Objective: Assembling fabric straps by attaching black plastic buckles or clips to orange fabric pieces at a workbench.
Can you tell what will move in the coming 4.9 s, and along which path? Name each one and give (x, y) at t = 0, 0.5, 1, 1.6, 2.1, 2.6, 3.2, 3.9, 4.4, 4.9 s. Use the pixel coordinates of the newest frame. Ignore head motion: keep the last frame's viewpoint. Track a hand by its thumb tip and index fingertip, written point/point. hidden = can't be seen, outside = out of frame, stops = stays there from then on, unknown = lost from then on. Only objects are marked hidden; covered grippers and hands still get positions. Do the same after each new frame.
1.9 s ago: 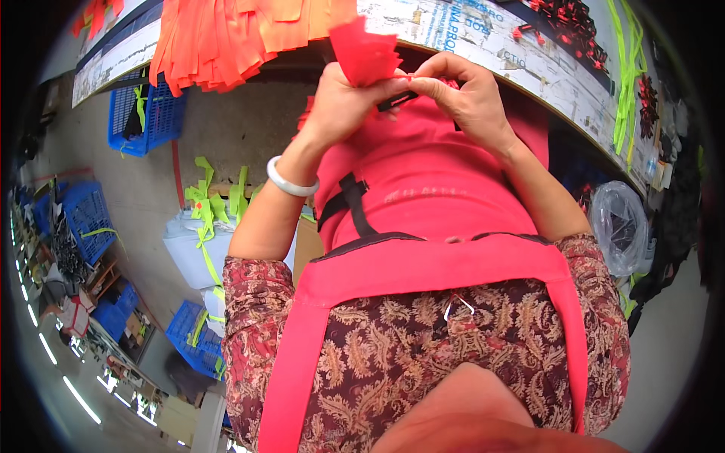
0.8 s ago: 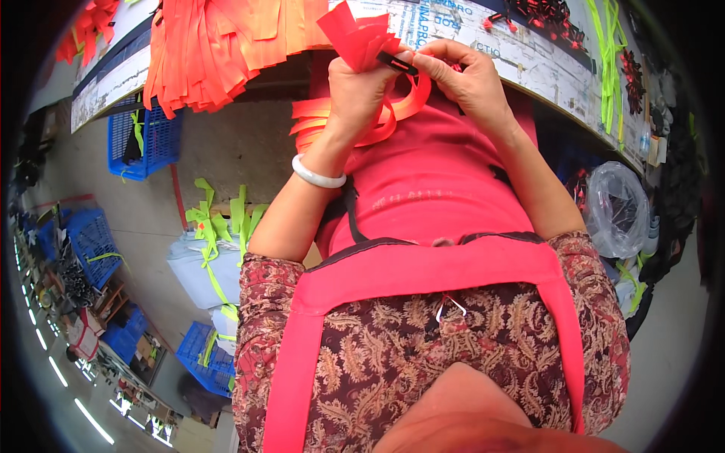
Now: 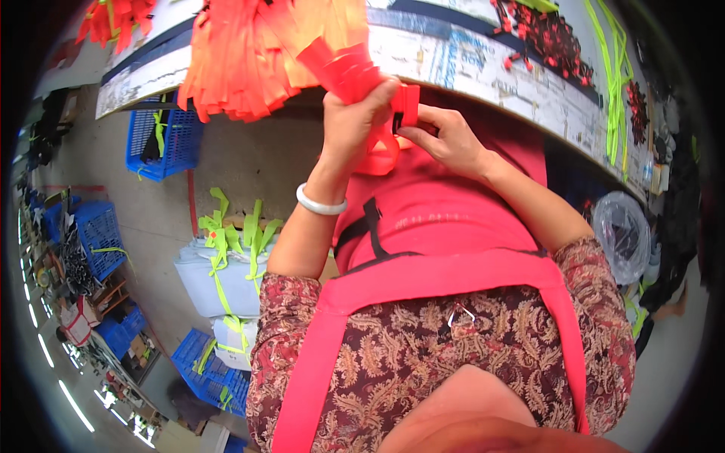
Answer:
bundle of orange fabric strips: (351, 79) (305, 104) (369, 109) (343, 70) (371, 89) (387, 99) (430, 139) (415, 102) (380, 92) (384, 92)
orange fabric strip: (408, 108) (353, 25) (355, 14) (355, 14) (355, 14) (355, 14) (355, 14) (355, 14) hidden hidden
black and orange clip: (398, 120) (367, 33) outside outside outside outside outside hidden hidden hidden
orange fabric strip: hidden hidden (382, 107) (403, 118) (401, 129) (410, 140) (365, 119) (421, 128) (408, 132) (408, 132)
black and orange clip: hidden hidden hidden hidden hidden hidden hidden (450, 137) (461, 133) (464, 140)
left hand: (395, 86)/(396, 82) (335, 96)/(340, 92) (392, 127)/(390, 112) (357, 62)/(370, 75) (397, 105)/(399, 100) (415, 117)/(416, 114) (443, 131)/(443, 118) (432, 116)/(437, 115) (410, 107)/(414, 102) (414, 106)/(421, 106)
right hand: (404, 131)/(399, 121) outside (386, 118)/(378, 104) (442, 92)/(439, 93) (423, 105)/(418, 110) (432, 126)/(435, 128) (413, 112)/(412, 130) (425, 87)/(409, 118) (434, 92)/(416, 93) (434, 99)/(424, 103)

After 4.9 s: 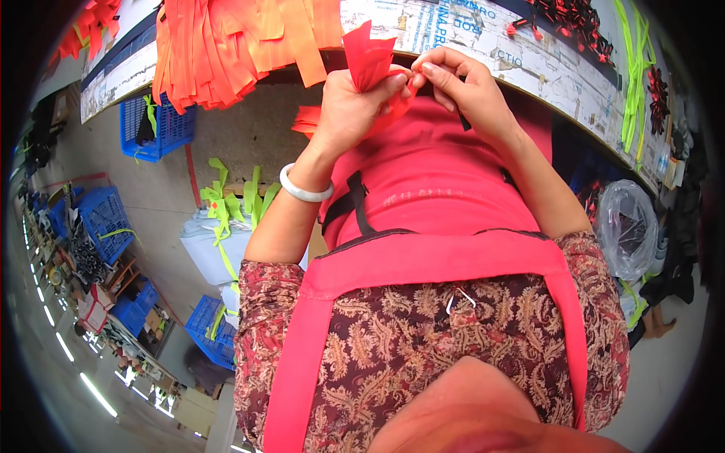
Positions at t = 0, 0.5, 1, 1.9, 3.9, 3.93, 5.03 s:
bundle of orange fabric strips: (368, 63) (383, 72) (386, 73) (337, 66) (337, 80) stops
orange fabric strip: (397, 106) (402, 109) (401, 113) (379, 118) (403, 113) (403, 112) (376, 141)
black and orange clip: (461, 116) (418, 79) (410, 78) (397, 103) (392, 111) (393, 113) (394, 124)
left hand: (402, 77)/(411, 77) (408, 82)/(414, 81) (409, 88)/(413, 80) (383, 80)/(387, 75) (378, 89)/(384, 80) (379, 89)/(385, 81) (379, 96)/(387, 92)
right hand: (426, 70)/(415, 73) (425, 82)/(422, 72) (416, 87)/(412, 71) (415, 87)/(408, 85) (417, 97)/(413, 97) (417, 93)/(413, 93) (406, 106)/(408, 107)

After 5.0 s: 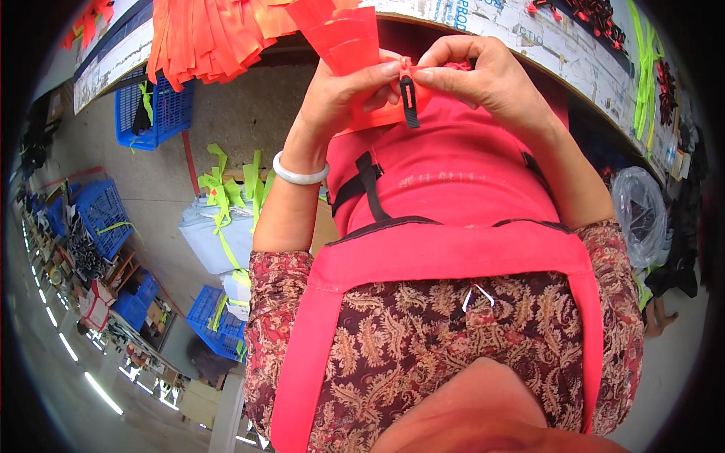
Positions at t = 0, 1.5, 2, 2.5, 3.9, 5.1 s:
bundle of orange fabric strips: (349, 48) (378, 61) (388, 59) (374, 49) (337, 44) (340, 30)
orange fabric strip: (387, 113) (398, 100) (412, 71) (409, 69) outside hidden
orange fabric strip: hidden hidden hidden hidden (342, 33) (383, 83)
left hand: (391, 63)/(400, 61) (408, 73)/(414, 56) (411, 69)/(422, 60) (415, 70)/(420, 57) (390, 69)/(383, 45) (392, 50)/(390, 44)
right hand: (422, 74)/(423, 78) (418, 78)/(419, 62) (421, 75)/(420, 60) (429, 73)/(427, 61) (357, 40)/(347, 23) (407, 50)/(409, 55)

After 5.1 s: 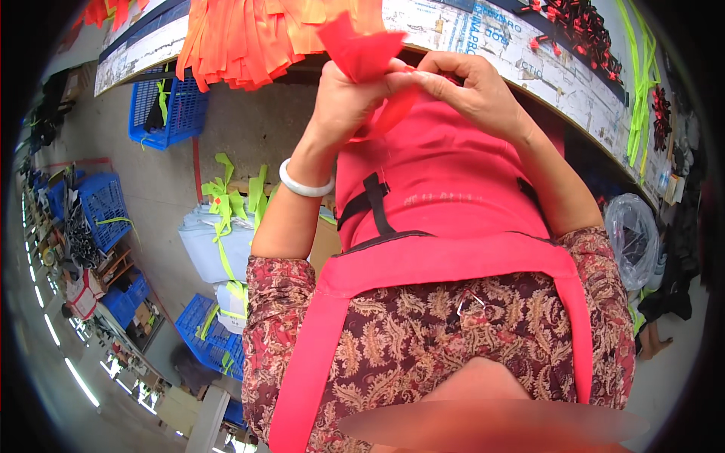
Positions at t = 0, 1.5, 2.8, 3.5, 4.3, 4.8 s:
bundle of orange fabric strips: (362, 57) (394, 74) (379, 70) (357, 60) (369, 62) (370, 63)
orange fabric strip: (397, 108) (408, 124) (405, 114) (392, 127) stops
black and orange clip: hidden (457, 130) (438, 105) (416, 113) (428, 115) (425, 120)
left hand: (406, 79)/(405, 73) (423, 90)/(426, 90) (415, 83)/(418, 74) (401, 80)/(411, 79) (407, 86)/(412, 82) (411, 88)/(413, 84)
right hand: (420, 79)/(421, 84) (445, 102)/(424, 109) (438, 80)/(427, 85) (433, 94)/(429, 93) (435, 93)/(434, 95) (430, 96)/(429, 97)

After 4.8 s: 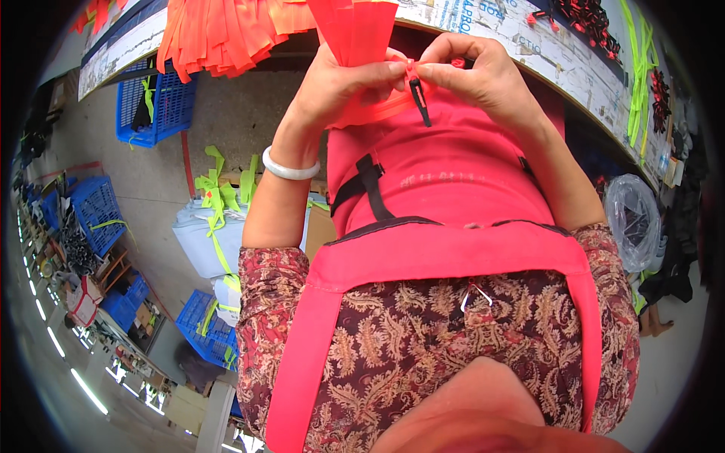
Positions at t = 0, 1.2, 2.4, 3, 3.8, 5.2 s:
bundle of orange fabric strips: (357, 39) (366, 66) (344, 45) (322, 40) (327, 42) (322, 14)
orange fabric strip: (383, 108) (397, 97) (403, 74) outside outside hidden
black and orange clip: (418, 96) (415, 97) (411, 94) outside outside hidden
left hand: (401, 63)/(404, 59) (402, 76)/(408, 57) (391, 55)/(392, 48) (369, 53)/(370, 48) (372, 56)/(370, 53) (358, 18)/(382, 16)
right hand: (423, 71)/(422, 72) (410, 75)/(412, 60) (383, 96)/(376, 83) outside outside (456, 33)/(451, 37)

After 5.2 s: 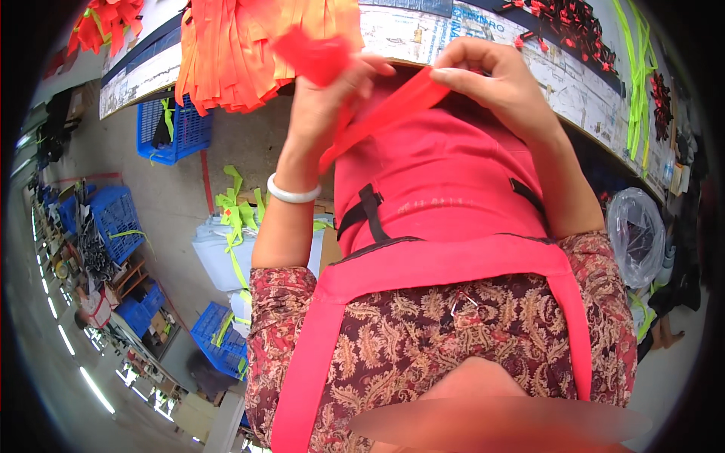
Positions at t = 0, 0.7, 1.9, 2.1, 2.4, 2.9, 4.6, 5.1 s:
bundle of orange fabric strips: (319, 61) (395, 116) (399, 92) (394, 89) (376, 89) (393, 94) (351, 93) (354, 94)
orange fabric strip: (391, 111) (431, 98) (409, 126) (408, 126) (400, 135) (405, 127) (369, 155) (380, 144)
black and orange clip: hidden hidden hidden (440, 118) (425, 118) (421, 121) (396, 138) (407, 120)
left hand: (351, 63)/(375, 58) (416, 108)/(411, 101) (420, 108)/(423, 104) (418, 103)/(422, 99) (410, 101)/(416, 93) (411, 103)/(415, 102) (390, 112)/(393, 110) (396, 112)/(397, 103)
right hand: (438, 73)/(435, 76) (420, 105)/(417, 106) (450, 52)/(444, 50) (427, 93)/(418, 88) (427, 89)/(416, 86) (421, 93)/(416, 94) (410, 120)/(412, 121) (409, 105)/(406, 99)

